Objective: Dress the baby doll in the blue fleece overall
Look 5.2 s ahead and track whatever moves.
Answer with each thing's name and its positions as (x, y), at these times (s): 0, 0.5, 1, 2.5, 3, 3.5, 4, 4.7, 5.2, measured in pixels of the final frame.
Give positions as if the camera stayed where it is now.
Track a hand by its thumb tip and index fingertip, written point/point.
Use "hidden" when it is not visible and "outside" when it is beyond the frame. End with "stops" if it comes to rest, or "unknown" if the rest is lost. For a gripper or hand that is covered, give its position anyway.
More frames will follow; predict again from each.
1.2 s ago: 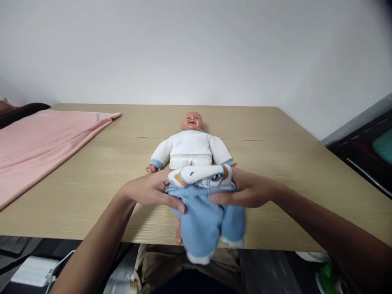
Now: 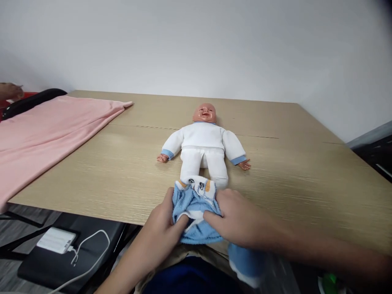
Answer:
blue fleece overall: (197, 212) (195, 213) (197, 219) (209, 186) (210, 189) (222, 198) (223, 196) (226, 190) (241, 206)
left hand: (189, 210)/(188, 198) (185, 217)/(186, 211) (183, 221)/(182, 223) (180, 197)/(186, 170) (199, 171)/(195, 147) (220, 183)/(221, 176) (219, 182)/(226, 176) (228, 186)/(234, 182) (227, 205)/(224, 197)
right hand: (204, 212)/(202, 209) (204, 210)/(205, 203) (207, 219)/(201, 194) (222, 174)/(227, 176) (222, 178)/(221, 172) (251, 218)/(246, 208) (247, 227)/(250, 213) (239, 191)/(235, 174) (253, 213)/(250, 207)

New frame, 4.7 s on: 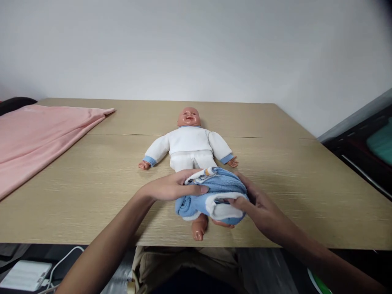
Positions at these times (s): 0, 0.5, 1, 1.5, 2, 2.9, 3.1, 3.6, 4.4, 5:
blue fleece overall: (211, 196) (228, 210) (229, 217) (229, 215) (219, 210) (214, 188) (209, 192) (201, 186) (192, 167) (192, 163)
left hand: (212, 193)/(219, 187) (215, 210)/(212, 202) (214, 212)/(215, 204) (216, 213)/(220, 198) (212, 204)/(222, 189) (218, 199)/(213, 193) (210, 204)/(201, 182) (174, 186)/(173, 188) (179, 147)/(173, 152) (175, 149)/(169, 154)
right hand: (224, 196)/(220, 178) (240, 215)/(237, 209) (236, 223)/(229, 209) (239, 222)/(239, 219) (226, 223)/(226, 209) (231, 194)/(224, 182) (229, 197)/(224, 180) (214, 162)/(211, 166) (204, 149)/(208, 148) (210, 154)/(214, 158)

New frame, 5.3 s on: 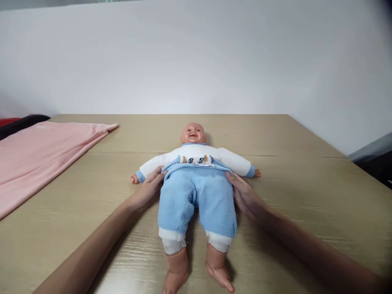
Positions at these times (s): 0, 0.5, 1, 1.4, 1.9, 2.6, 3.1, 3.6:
blue fleece overall: (197, 188) (200, 195) (200, 193) (195, 182) (198, 188) (199, 189) (199, 193) (199, 196)
left hand: (171, 170)/(174, 171) (176, 177)/(180, 175) (178, 174)/(172, 177) (176, 161)/(172, 164) (173, 186)/(173, 177) (174, 173)/(173, 171) (168, 162)/(169, 169) (164, 161)/(164, 165)
right hand: (225, 171)/(217, 166) (222, 175)/(214, 175) (220, 177)/(222, 179) (208, 156)/(214, 161) (221, 179)/(220, 179) (225, 172)/(222, 175) (222, 159)/(222, 161) (169, 154)/(167, 156)

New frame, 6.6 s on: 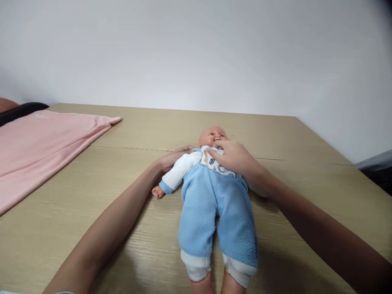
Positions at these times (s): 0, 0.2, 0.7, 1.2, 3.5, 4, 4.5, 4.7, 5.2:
right hand: (208, 148)/(213, 155) (219, 157)/(224, 165) (258, 194)/(261, 173) (272, 176)/(281, 163) unknown

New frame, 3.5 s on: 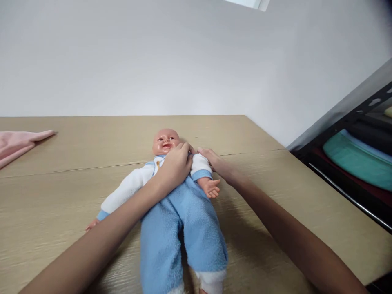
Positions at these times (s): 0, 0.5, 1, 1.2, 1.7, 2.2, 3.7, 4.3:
left hand: (188, 156)/(193, 155) (179, 154)/(183, 154) (156, 165)/(157, 168) (148, 178)/(147, 182) (148, 176)/(144, 189) (150, 181)/(144, 189) outside/(151, 291) outside/(153, 290)

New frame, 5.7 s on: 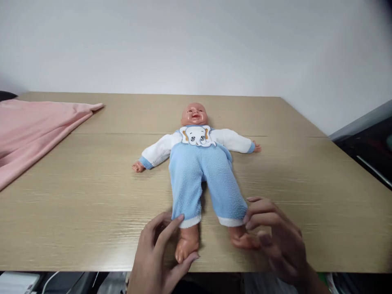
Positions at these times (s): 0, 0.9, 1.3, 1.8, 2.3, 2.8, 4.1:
blue fleece overall: (202, 167) (208, 168) (208, 168) (226, 161) (207, 161) (191, 161) (180, 158)
baby doll: (198, 155) (199, 157) (199, 159) (217, 145) (197, 147) (186, 150) (177, 155)
left hand: (187, 246)/(178, 217) (204, 173)/(201, 156) (235, 142)/(241, 132) (248, 93)/(238, 80) (184, 106)/(176, 100) (171, 124)/(165, 113) (152, 123)/(148, 120)
right hand: (255, 226)/(248, 228) (241, 151)/(244, 140) (252, 146)/(259, 134) (249, 153)/(251, 142) (224, 151)/(221, 140) (201, 141)/(205, 138) (202, 143)/(204, 147)

